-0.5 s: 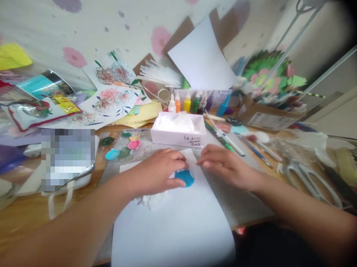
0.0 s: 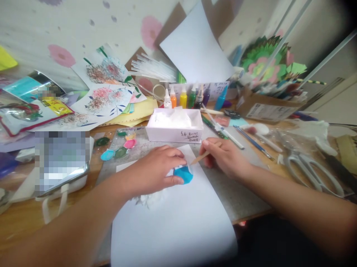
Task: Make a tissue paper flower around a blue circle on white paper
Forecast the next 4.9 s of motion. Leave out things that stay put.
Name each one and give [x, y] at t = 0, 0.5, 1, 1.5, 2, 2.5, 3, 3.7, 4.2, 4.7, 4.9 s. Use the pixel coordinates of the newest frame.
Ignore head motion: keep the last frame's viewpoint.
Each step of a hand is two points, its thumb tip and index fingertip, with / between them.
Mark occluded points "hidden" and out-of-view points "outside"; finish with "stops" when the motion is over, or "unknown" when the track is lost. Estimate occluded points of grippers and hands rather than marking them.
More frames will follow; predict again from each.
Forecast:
wooden stick: [200, 158] [196, 159] [198, 159] [205, 146] hidden hidden hidden [209, 160] [207, 169] [210, 160] [207, 156]
white tissue square: hidden hidden hidden hidden hidden [191, 116] [204, 167] [198, 156] [196, 162] [197, 161] [197, 159]
left hand: [184, 181]/[187, 169] [183, 181]/[189, 167] [183, 181]/[187, 169] [186, 190]/[193, 176] [188, 196]/[191, 168] [185, 195]/[188, 171] [185, 192]/[190, 168] [184, 188]/[191, 165] [182, 175]/[187, 157] [179, 164]/[185, 168] [180, 167]/[188, 169]
right hand: [202, 141]/[202, 157] [197, 139]/[198, 156] [197, 144]/[197, 159] [208, 130]/[207, 145] [191, 111]/[192, 117] [195, 116]/[199, 120] [202, 113]/[202, 119] [208, 163]/[207, 165] [205, 166]/[205, 167] [207, 165]/[197, 157] [205, 162]/[200, 160]

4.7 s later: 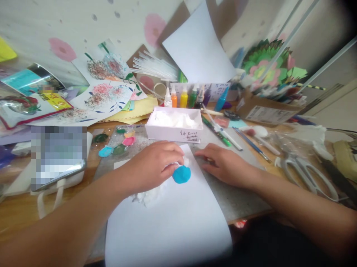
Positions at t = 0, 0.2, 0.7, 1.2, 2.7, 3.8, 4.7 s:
wooden stick: [209, 160] [206, 156] [203, 157] [214, 158] [198, 164] [203, 162] hidden
white tissue square: [195, 160] [195, 159] [193, 163] [195, 168] [189, 169] [191, 168] hidden
left hand: [177, 163]/[184, 167] [178, 166]/[186, 168] [182, 170]/[189, 174] [175, 171]/[190, 177] [174, 171]/[187, 177] [184, 182]/[192, 172] [186, 193]/[190, 174]
right hand: [205, 165]/[196, 157] [203, 162]/[199, 160] [197, 163]/[194, 166] [207, 138]/[198, 151] [197, 149]/[200, 169] [200, 147]/[205, 161] [196, 115]/[196, 118]

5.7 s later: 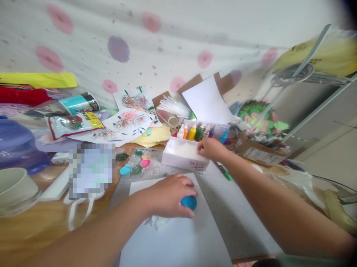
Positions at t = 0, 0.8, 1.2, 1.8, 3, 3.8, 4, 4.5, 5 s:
wooden stick: hidden hidden hidden hidden hidden hidden hidden [221, 200] [218, 192]
white tissue square: hidden hidden hidden hidden [204, 153] [212, 161] [210, 170] [199, 192] [199, 197]
right hand: [196, 148]/[198, 148] [211, 155]/[208, 150] [213, 154]/[212, 154] [211, 154]/[211, 153] [210, 156]/[206, 152] [215, 159]/[214, 160] [215, 176]/[215, 179] [212, 194]/[204, 195] [217, 178]/[215, 192]

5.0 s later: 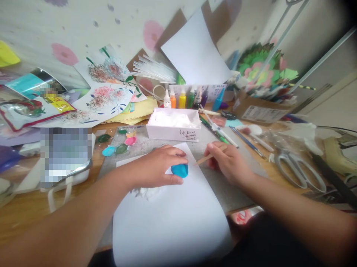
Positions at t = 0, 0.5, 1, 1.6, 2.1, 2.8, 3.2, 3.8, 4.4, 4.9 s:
wooden stick: [208, 157] [203, 159] [206, 155] [201, 150] [202, 160] [202, 174] [218, 163] [200, 160] [204, 155] hidden
left hand: [183, 182]/[190, 165] [183, 182]/[191, 165] [182, 182]/[190, 165] [185, 184]/[191, 174] [185, 186]/[191, 167] [186, 183]/[189, 168] [184, 183]/[190, 167] [184, 182]/[190, 165] [184, 183]/[191, 165] [183, 180]/[181, 179]
right hand: [206, 143]/[206, 158] [198, 151]/[202, 162] [209, 140]/[207, 153] [201, 138]/[202, 149] [205, 123]/[198, 118] [198, 168]/[192, 170] [210, 150]/[201, 157] [200, 152]/[200, 165] [204, 142]/[203, 154] [206, 124]/[199, 120]

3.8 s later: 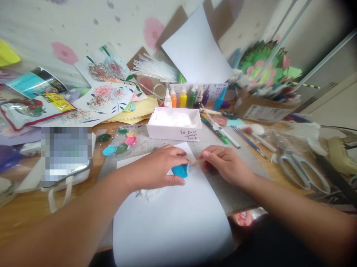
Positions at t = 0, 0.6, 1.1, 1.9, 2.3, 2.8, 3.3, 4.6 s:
wooden stick: [201, 160] [205, 155] hidden hidden [214, 163] [210, 165] [206, 166] [211, 168]
white tissue square: hidden hidden hidden [190, 117] [203, 177] [192, 172] [193, 172] [189, 173]
left hand: [184, 183]/[191, 165] [184, 183]/[192, 165] [184, 181]/[181, 180] [183, 178]/[188, 167] [180, 171]/[183, 175] [183, 176]/[192, 168] [182, 176]/[191, 167] [182, 176]/[188, 176]
right hand: [201, 152]/[201, 165] [205, 142]/[204, 154] [207, 124]/[200, 119] [192, 117]/[200, 119] [205, 172]/[210, 173] [203, 154]/[202, 162] [206, 160]/[208, 172] [201, 169]/[200, 171]

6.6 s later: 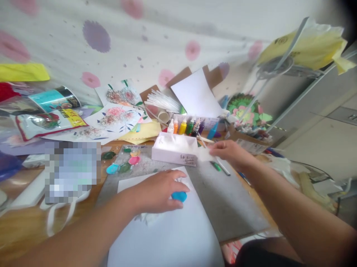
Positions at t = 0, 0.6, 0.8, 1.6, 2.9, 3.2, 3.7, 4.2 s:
wooden stick: hidden hidden hidden [204, 212] [198, 190] [221, 180] [218, 182] [210, 209]
small stack of white tissue squares: [204, 154] [207, 177] [207, 177] [207, 177] [207, 177] [207, 177] [205, 177] [209, 178]
left hand: [181, 207]/[190, 196] [181, 202]/[190, 192] [181, 203]/[189, 191] [182, 204]/[190, 194] [182, 204]/[189, 194] [176, 197]/[182, 197] [180, 206]/[191, 199] [181, 207]/[189, 197]
right hand: [207, 154]/[211, 158] [214, 172]/[210, 168] [203, 166]/[203, 161] [195, 204]/[196, 204] [196, 186]/[198, 193] [219, 174]/[220, 183] [218, 180]/[213, 181] [204, 202]/[201, 206]

